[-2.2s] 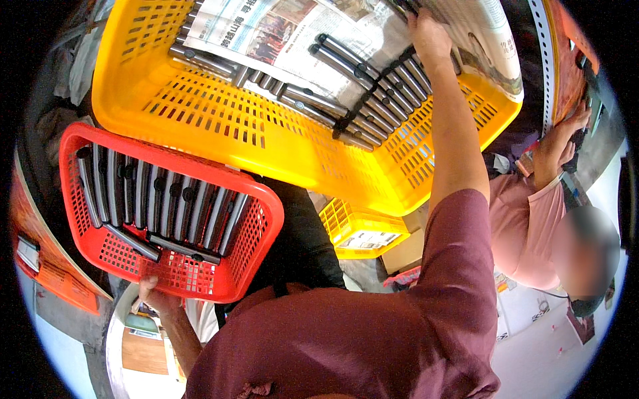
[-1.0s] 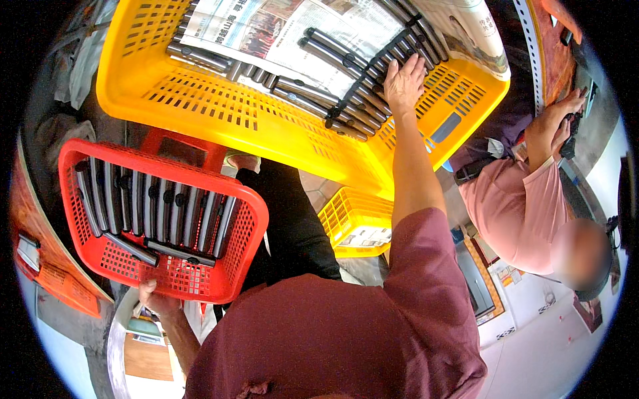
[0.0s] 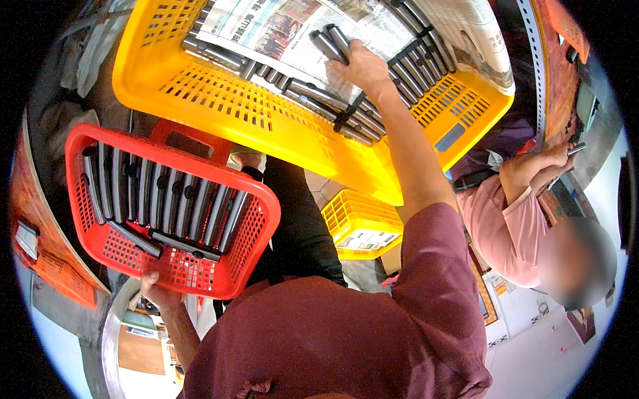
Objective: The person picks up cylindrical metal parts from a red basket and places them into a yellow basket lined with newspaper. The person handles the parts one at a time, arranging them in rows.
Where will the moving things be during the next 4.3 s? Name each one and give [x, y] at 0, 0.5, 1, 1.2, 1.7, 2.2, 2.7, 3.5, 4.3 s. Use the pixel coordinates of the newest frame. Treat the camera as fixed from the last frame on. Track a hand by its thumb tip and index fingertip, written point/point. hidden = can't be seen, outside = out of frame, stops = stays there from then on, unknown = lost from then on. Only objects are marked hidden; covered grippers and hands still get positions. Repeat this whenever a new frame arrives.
cylindrical metal part: [342, 43] [365, 43] [359, 41] [379, 24] [388, 8] [389, 13] [389, 14] [395, 14] [395, 13]
right hand: [333, 66]/[356, 53] [355, 49]/[372, 39] [371, 45]/[372, 37] [381, 36]/[392, 29] [390, 28]/[401, 23] [392, 27]/[402, 21] [396, 25]/[405, 19] [405, 24]/[409, 22] [400, 28]/[412, 23]

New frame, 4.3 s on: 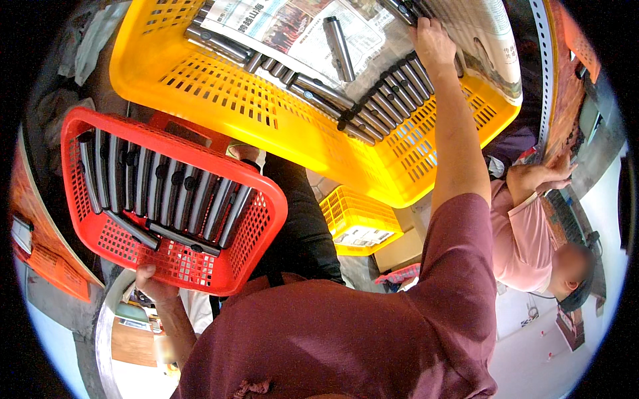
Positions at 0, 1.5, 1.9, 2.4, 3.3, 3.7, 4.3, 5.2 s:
red plastic basket: [172, 202] [172, 205] [170, 203] [176, 199] stops
cylindrical metal part: [339, 49] [385, 24] [393, 15] [396, 16] [378, 19] stops
cylindrical metal part: [326, 93] [326, 93] [326, 93] [326, 93] [319, 91] [353, 57] [383, 28] [376, 21]
right hand: [410, 27]/[422, 24] [397, 36]/[406, 32] [397, 32]/[411, 30] [393, 32]/[413, 29] [326, 104]/[337, 86] [358, 74]/[367, 65] [389, 44]/[401, 40] [385, 37]/[395, 34]

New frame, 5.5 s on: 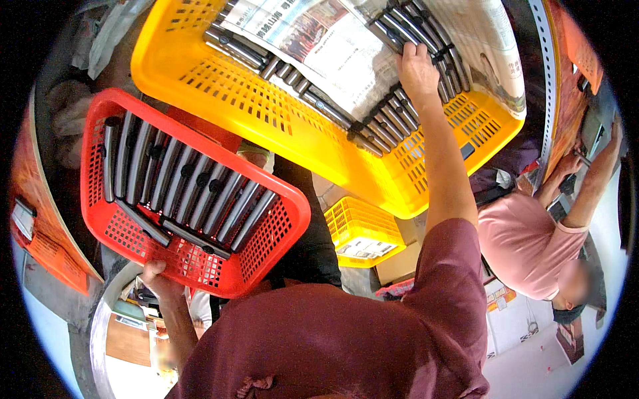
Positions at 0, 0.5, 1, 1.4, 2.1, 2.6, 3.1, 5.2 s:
red plastic basket: [190, 195] [190, 194] [189, 199] [187, 200] [180, 200] [177, 201] [180, 199] [192, 204]
cylindrical metal part: [388, 37] [379, 47] stops
right hand: [398, 55]/[408, 53] [297, 68]/[308, 61] [293, 71]/[297, 63] outside outside [398, 25]/[412, 16] [421, 46]/[431, 40] [399, 54]/[408, 49]

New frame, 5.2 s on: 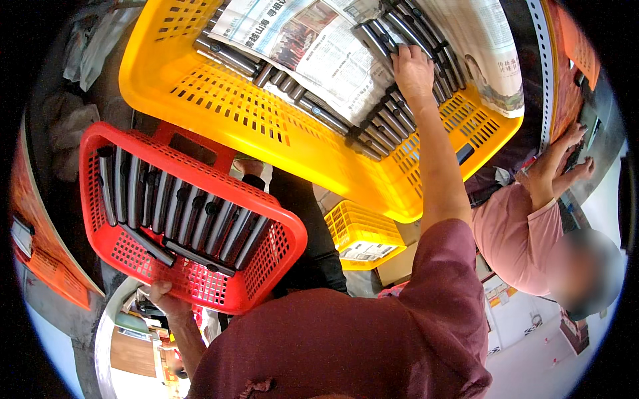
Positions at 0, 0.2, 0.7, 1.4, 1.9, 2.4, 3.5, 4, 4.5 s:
cylindrical metal part: [386, 40] [396, 33] [399, 34] [398, 42] [393, 39] [400, 31] [396, 35] [398, 33] [392, 36]
left hand: [166, 286]/[160, 244] [165, 286]/[159, 243] [166, 286]/[157, 246] [166, 287]/[162, 250] [168, 290]/[163, 250] [170, 292]/[165, 253] [170, 303]/[162, 259] [174, 308]/[164, 265] [176, 310]/[165, 266]
right hand: [394, 55]/[402, 50] [401, 52]/[411, 49] [411, 49]/[419, 48] [419, 40]/[426, 42] [394, 52]/[405, 41] [408, 54]/[418, 53] [411, 53]/[419, 50] [419, 55]/[420, 55] [406, 47]/[424, 44]

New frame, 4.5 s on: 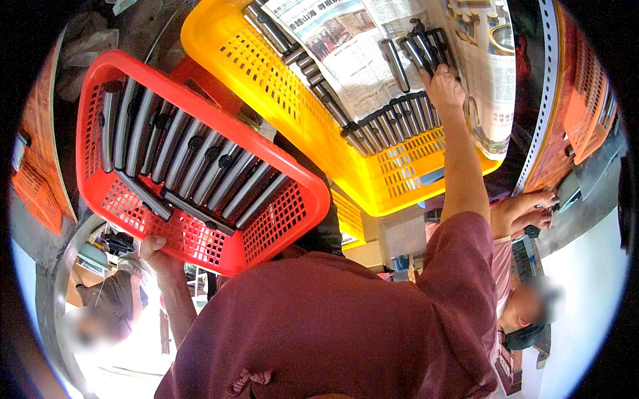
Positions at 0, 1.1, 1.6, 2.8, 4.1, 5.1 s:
red plastic basket: [195, 168] [198, 154] stops
cylindrical metal part: [395, 65] [395, 65] [395, 65] [407, 66] stops
left hand: [158, 243]/[156, 200] [150, 233]/[151, 188] [154, 233]/[155, 187] stops
right hand: [424, 70]/[440, 73] [431, 73]/[449, 80] [430, 73]/[447, 76] [414, 79]/[421, 80] [425, 86]/[435, 87] [436, 86]/[447, 79]

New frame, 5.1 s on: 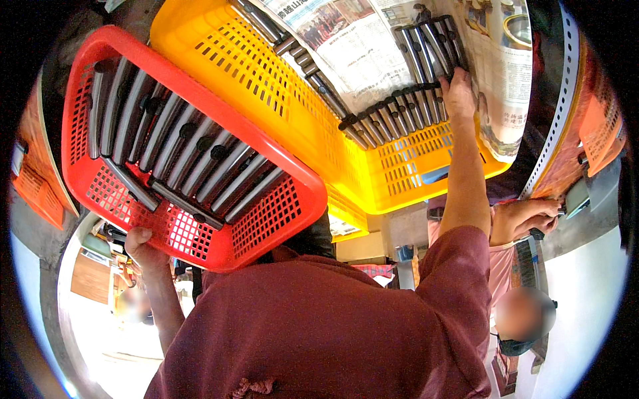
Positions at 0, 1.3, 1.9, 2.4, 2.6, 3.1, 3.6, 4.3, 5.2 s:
red plastic basket: [190, 152] [173, 171] [160, 198] [164, 196] [169, 179] [163, 137] [170, 131] [174, 130] [176, 121]
cylindrical metal part: hidden hidden hidden [157, 145] [155, 153] [412, 68] [410, 53] [405, 63] [405, 63]
cylindrical metal part: hidden hidden hidden [215, 162] [215, 162] [215, 162] [215, 162] [215, 162] [406, 87]
left hand: [144, 237]/[146, 193] [148, 222]/[144, 179] [142, 225]/[145, 208] [138, 226]/[140, 202] [137, 218]/[139, 191] [118, 216]/[117, 173] [119, 220]/[120, 172] [134, 206]/[135, 158] [126, 200]/[129, 159]
right hand: [443, 78]/[456, 71] [339, 121]/[366, 86] [121, 166]/[117, 134] [154, 145]/[152, 124] [144, 159]/[140, 138] [401, 91]/[422, 80] [403, 76]/[433, 63] [314, 166]/[321, 146] [411, 92]/[406, 90]

